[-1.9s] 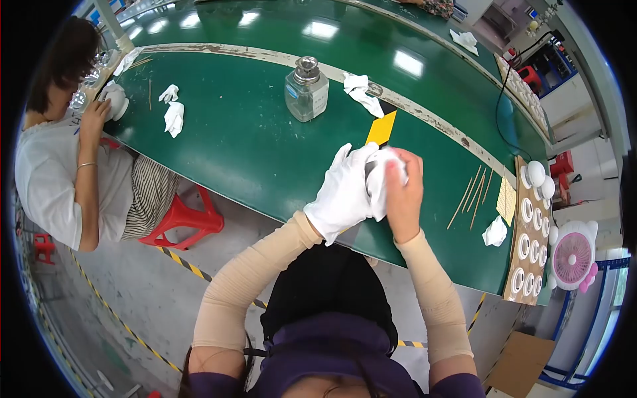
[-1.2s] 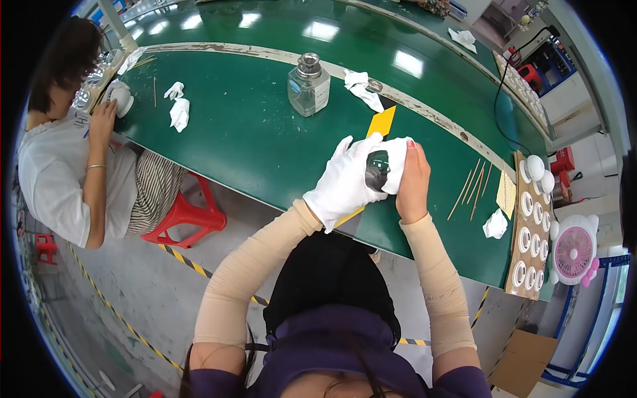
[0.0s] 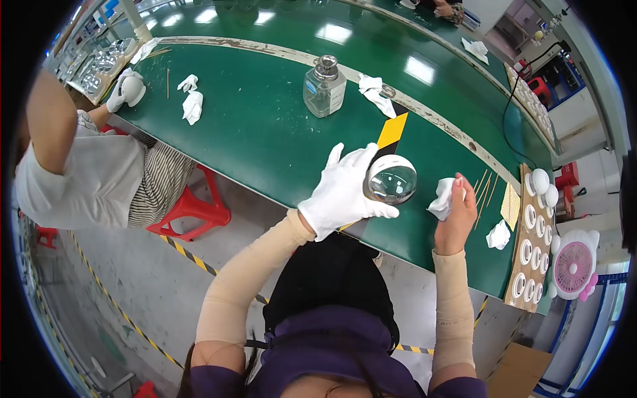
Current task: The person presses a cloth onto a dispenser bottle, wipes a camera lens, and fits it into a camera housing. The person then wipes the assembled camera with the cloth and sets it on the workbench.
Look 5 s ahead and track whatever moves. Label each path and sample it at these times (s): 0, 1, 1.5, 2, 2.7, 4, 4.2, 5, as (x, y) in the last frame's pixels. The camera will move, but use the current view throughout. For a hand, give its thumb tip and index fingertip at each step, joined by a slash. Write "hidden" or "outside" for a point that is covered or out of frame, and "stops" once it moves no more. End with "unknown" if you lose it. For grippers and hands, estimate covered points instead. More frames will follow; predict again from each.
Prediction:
small white wiping cloth: (443, 198) (392, 181) (442, 192) (448, 188) (456, 183) (329, 55) stops
left hand: (389, 218)/(371, 142) (398, 198)/(391, 155) (397, 205)/(392, 150) (398, 204)/(395, 150) (390, 210)/(403, 155) (391, 209)/(403, 167) (392, 210)/(403, 167) (395, 206)/(404, 158)
right hand: (460, 182)/(454, 174) (406, 163)/(397, 155) (455, 166)/(440, 163) (407, 172)/(399, 156) (464, 176)/(457, 160) (336, 73)/(330, 66) (333, 76)/(326, 66) (333, 72)/(331, 68)

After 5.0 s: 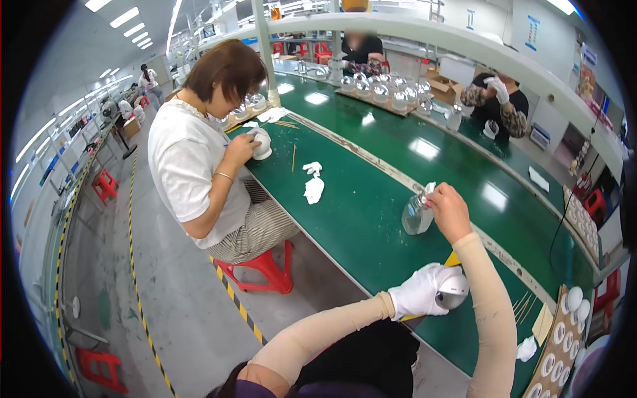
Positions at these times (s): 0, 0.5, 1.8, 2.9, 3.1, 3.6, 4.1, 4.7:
small white wiping cloth: (428, 192) (457, 302) (480, 292) (477, 295) (447, 291) (479, 301) (479, 284) (463, 292)
left hand: (447, 308)/(462, 273) (447, 311)/(461, 270) (442, 313)/(461, 269) (445, 311)/(461, 269) (443, 304)/(457, 266) (447, 311)/(458, 267) (434, 304)/(441, 250) (441, 310)/(456, 266)
right hand: (429, 202)/(428, 199) (449, 310)/(453, 307) (483, 294)/(480, 296) (472, 296)/(474, 298) (439, 296)/(446, 298) (472, 298)/(474, 298) (480, 284)/(479, 280) (461, 291)/(464, 290)

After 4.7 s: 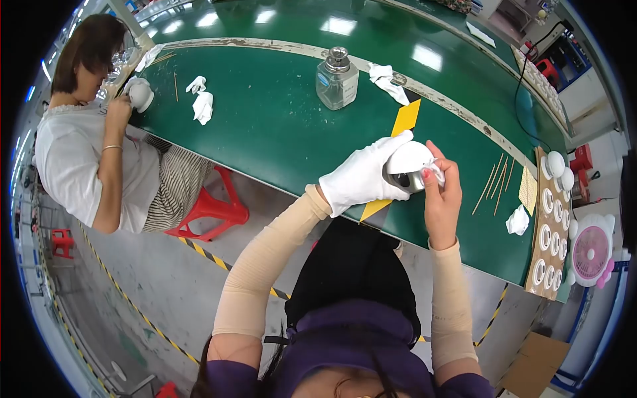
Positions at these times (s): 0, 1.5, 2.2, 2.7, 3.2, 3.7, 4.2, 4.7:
white spherical camera with dark dome: (409, 167) (410, 168) (405, 148) (364, 119) (382, 91) (354, 14) (405, 36) (381, 37)
small white wiping cloth: (430, 169) (468, 165) (436, 207) (465, 167) (488, 130) hidden hidden hidden
white plastic ring stand: hidden hidden (407, 181) (407, 177) (473, 105) (415, 56) (324, 28) (324, 28)
left hand: (407, 199)/(409, 136) (380, 182)/(375, 121) (425, 164)/(415, 131) (313, 96)/(403, 110) (348, 49)/(421, 72) outside (416, 36)/(428, 21) (390, 30)/(411, 27)
right hand: (426, 169)/(429, 166) (476, 165)/(474, 156) (435, 197)/(433, 187) (406, 201)/(413, 189) (489, 107)/(481, 114) (418, 60)/(421, 56) (487, 139)/(487, 125) (503, 185)/(506, 175)

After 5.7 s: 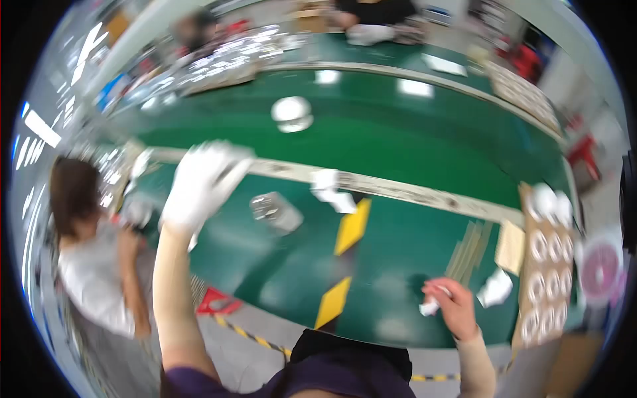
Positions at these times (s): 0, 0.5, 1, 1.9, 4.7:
left hand: (244, 169)/(242, 160) (309, 303)/(310, 300) (289, 299)/(283, 295) (277, 288)/(273, 287) unknown
right hand: (432, 289)/(426, 285) (553, 229)/(558, 222) (522, 203)/(555, 202) (532, 194)/(555, 200) unknown

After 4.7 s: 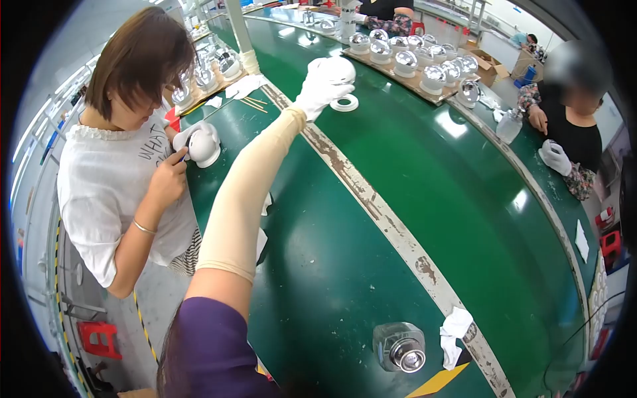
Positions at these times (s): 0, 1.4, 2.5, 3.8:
white spherical camera with dark dome: hidden (410, 112) (324, 198) (357, 242)
white plastic ring stand: (344, 102) (344, 102) (355, 248) (354, 252)

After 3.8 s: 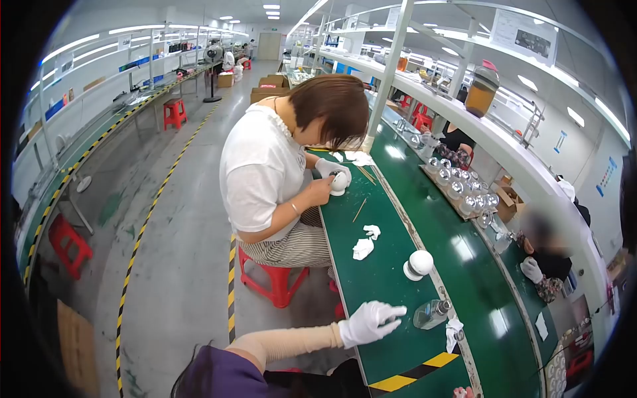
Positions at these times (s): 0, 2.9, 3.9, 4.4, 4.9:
left hand: (398, 322)/(405, 310) (399, 355)/(413, 350) (393, 352)/(404, 345) (398, 355)/(413, 351) (398, 355)/(414, 347)
right hand: (460, 397)/(462, 388) outside unknown

